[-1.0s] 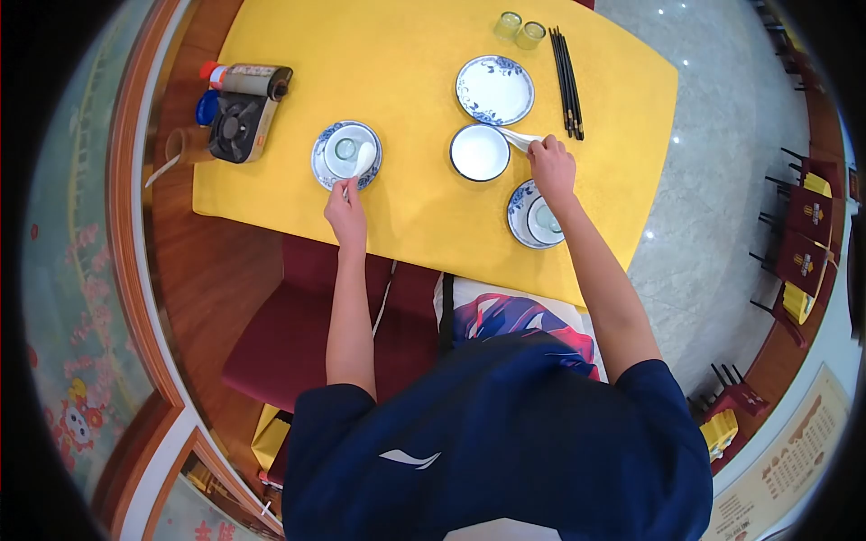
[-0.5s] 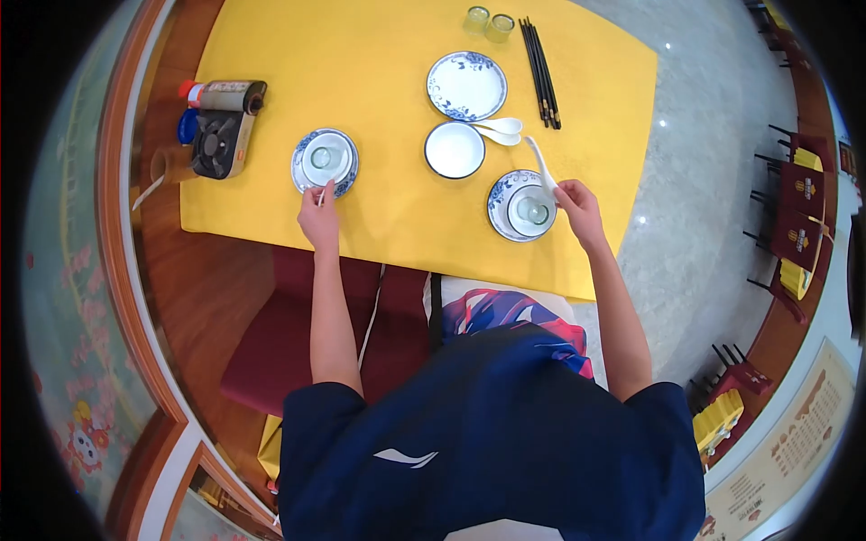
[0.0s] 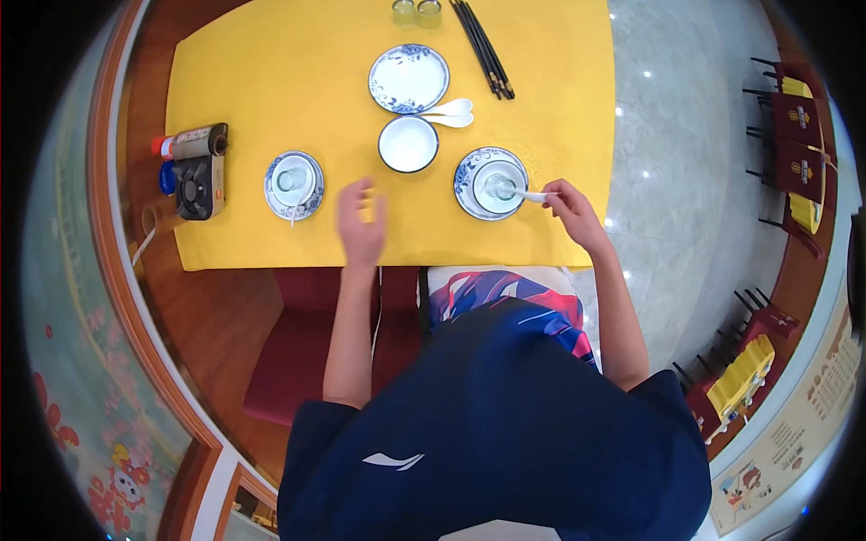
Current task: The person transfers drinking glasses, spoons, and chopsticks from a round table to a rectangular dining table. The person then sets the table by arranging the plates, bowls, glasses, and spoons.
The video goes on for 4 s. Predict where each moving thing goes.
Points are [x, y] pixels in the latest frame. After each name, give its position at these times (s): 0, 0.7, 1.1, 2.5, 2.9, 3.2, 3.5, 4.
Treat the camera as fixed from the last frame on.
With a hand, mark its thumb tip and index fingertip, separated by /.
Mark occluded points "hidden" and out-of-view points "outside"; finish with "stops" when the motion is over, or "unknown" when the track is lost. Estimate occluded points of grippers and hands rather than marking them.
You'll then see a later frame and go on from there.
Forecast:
left hand: [379, 196]/[369, 185] [532, 237]/[521, 227] [483, 215]/[475, 212] [424, 243]/[437, 252] [505, 295]/[507, 298] [533, 304]/[534, 303] [566, 304]/[565, 302] [611, 275]/[610, 271]
right hand: [551, 195]/[548, 194] [524, 210]/[543, 189] [529, 200]/[534, 199] [621, 190]/[616, 197] [618, 206]/[614, 210] [637, 262]/[632, 264] [667, 289]/[663, 290] [690, 231]/[686, 234]

